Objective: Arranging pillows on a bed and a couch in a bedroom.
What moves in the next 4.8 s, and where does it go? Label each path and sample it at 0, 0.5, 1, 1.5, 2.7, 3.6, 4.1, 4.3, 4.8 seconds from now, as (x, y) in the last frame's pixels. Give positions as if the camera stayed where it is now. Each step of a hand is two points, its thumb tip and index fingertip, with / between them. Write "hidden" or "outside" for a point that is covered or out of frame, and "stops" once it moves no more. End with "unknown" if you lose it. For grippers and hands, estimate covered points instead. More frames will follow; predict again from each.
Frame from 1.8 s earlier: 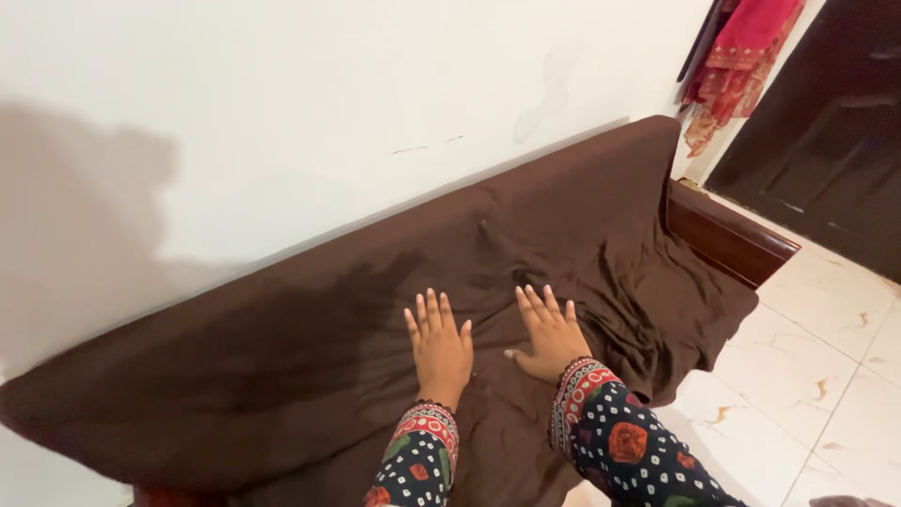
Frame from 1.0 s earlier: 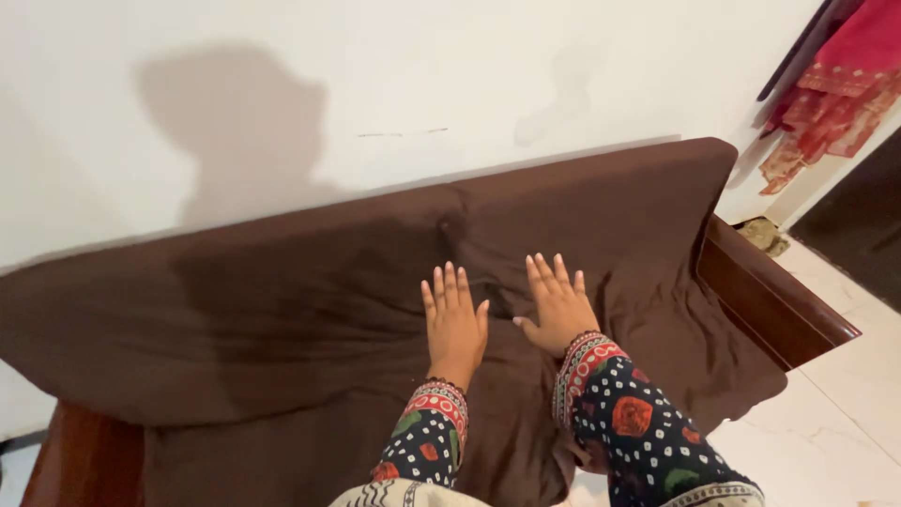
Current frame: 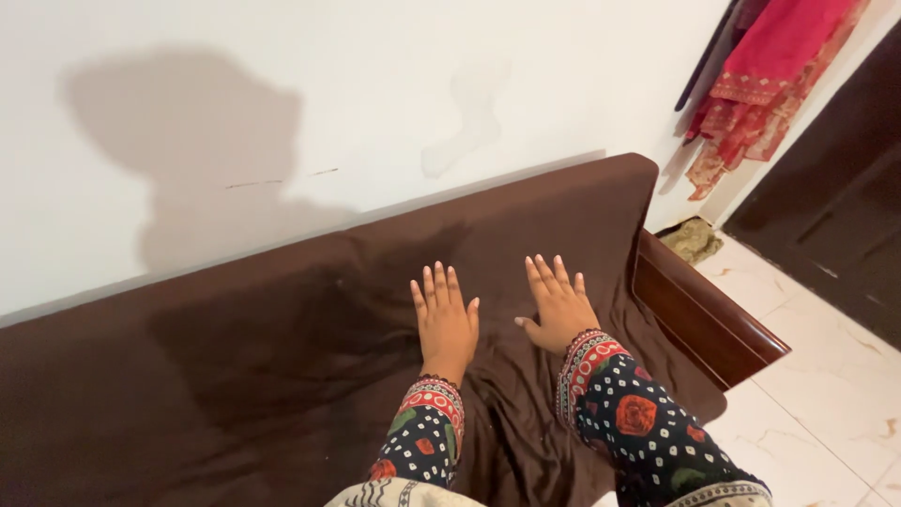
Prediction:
left hand: (476, 299)/(447, 268) (543, 268)/(514, 242) (604, 258)/(573, 241) (630, 245)/(600, 228) (668, 200)/(642, 189) (655, 191)/(631, 180) (648, 186)/(624, 177) (645, 182)/(623, 177) (645, 160)/(625, 153)
right hand: (520, 321)/(532, 258) (559, 288)/(555, 234) (629, 265)/(617, 219) (655, 251)/(642, 209) (687, 205)/(668, 170) (677, 192)/(659, 160) (666, 175)/(644, 150) (661, 165)/(639, 143) (646, 152)/(625, 141)

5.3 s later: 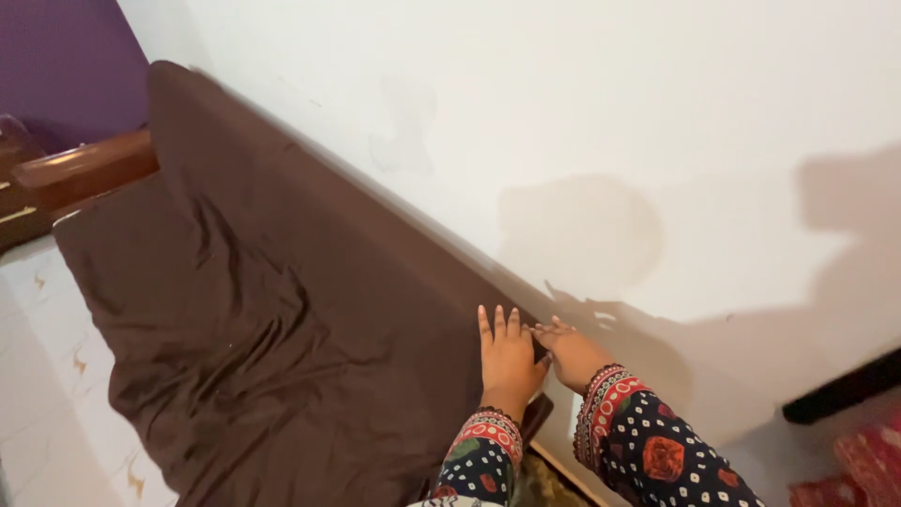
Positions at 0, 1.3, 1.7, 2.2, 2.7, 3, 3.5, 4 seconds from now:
brown fabric couch cover: (275, 282) (310, 300) (301, 300) (296, 306) (292, 306) (283, 309) (297, 281) (297, 281)
left hand: (549, 359)/(522, 324) (526, 347)/(521, 339) (516, 348)/(513, 338) (524, 357)/(515, 347) (505, 399)/(496, 387) (538, 420)/(489, 410) (497, 413)/(480, 371) (421, 401)/(401, 352)
right hand: (556, 353)/(536, 329) (549, 348)/(538, 338) (539, 334)/(530, 329) (532, 344)/(528, 338) (527, 373)/(508, 365) (537, 396)/(511, 366) (523, 391)/(500, 361) (464, 378)/(438, 336)

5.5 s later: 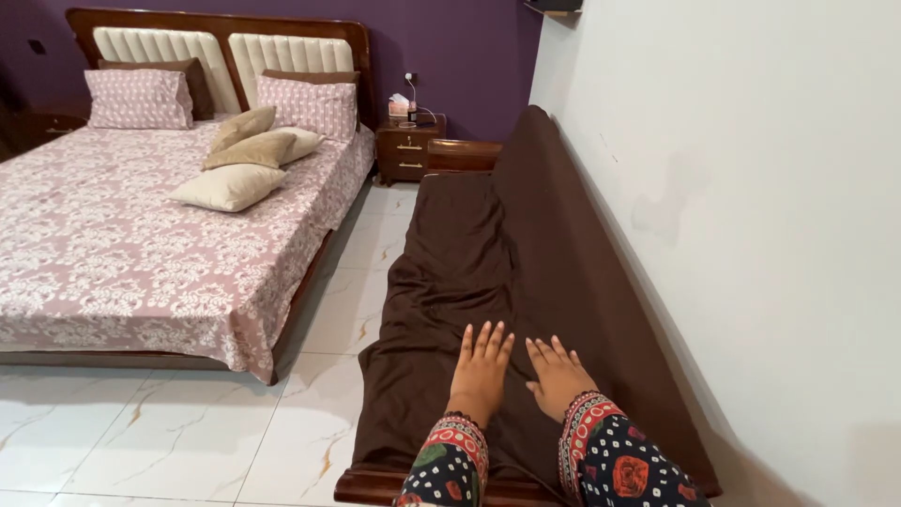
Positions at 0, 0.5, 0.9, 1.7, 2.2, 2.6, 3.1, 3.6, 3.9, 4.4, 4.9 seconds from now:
left hand: (497, 372)/(510, 333) (453, 368)/(461, 320) (397, 325)/(399, 280) (418, 263)/(426, 228) (409, 227)/(420, 195) (406, 215)/(418, 185) (416, 201)/(429, 176) (419, 184)/(430, 158) (423, 175)/(435, 152) (416, 150)/(428, 130) (426, 140)/(437, 120)
right hand: (531, 383)/(531, 341) (482, 372)/(492, 333) (415, 329)/(427, 293) (425, 252)/(444, 230) (422, 223)/(444, 205) (405, 212)/(426, 194) (416, 195)/(435, 180) (435, 177)/(452, 165) (439, 168)/(456, 155) (431, 145)/(448, 134) (434, 135)/(449, 124)

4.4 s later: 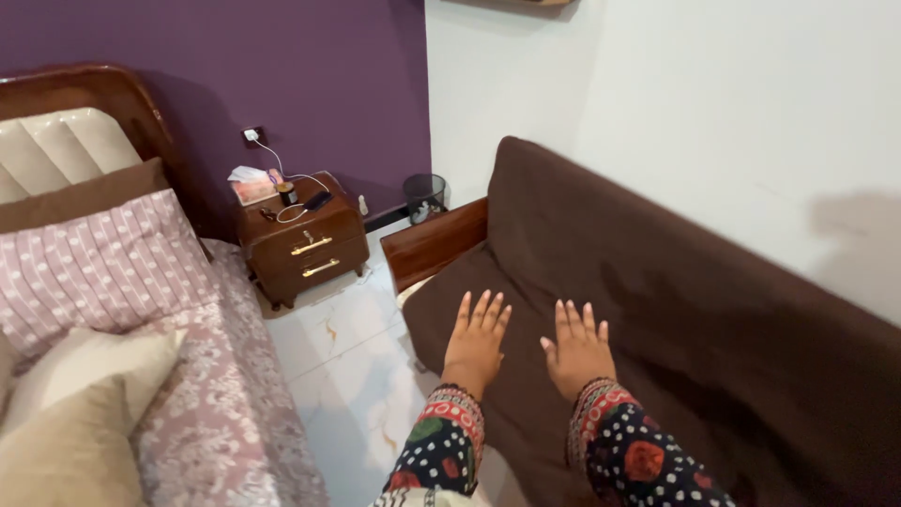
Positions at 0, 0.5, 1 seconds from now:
left hand: (502, 355)/(507, 305) (483, 311)/(487, 265) (492, 264)/(497, 228)
right hand: (544, 342)/(561, 304) (503, 300)/(519, 268) (520, 256)/(537, 231)

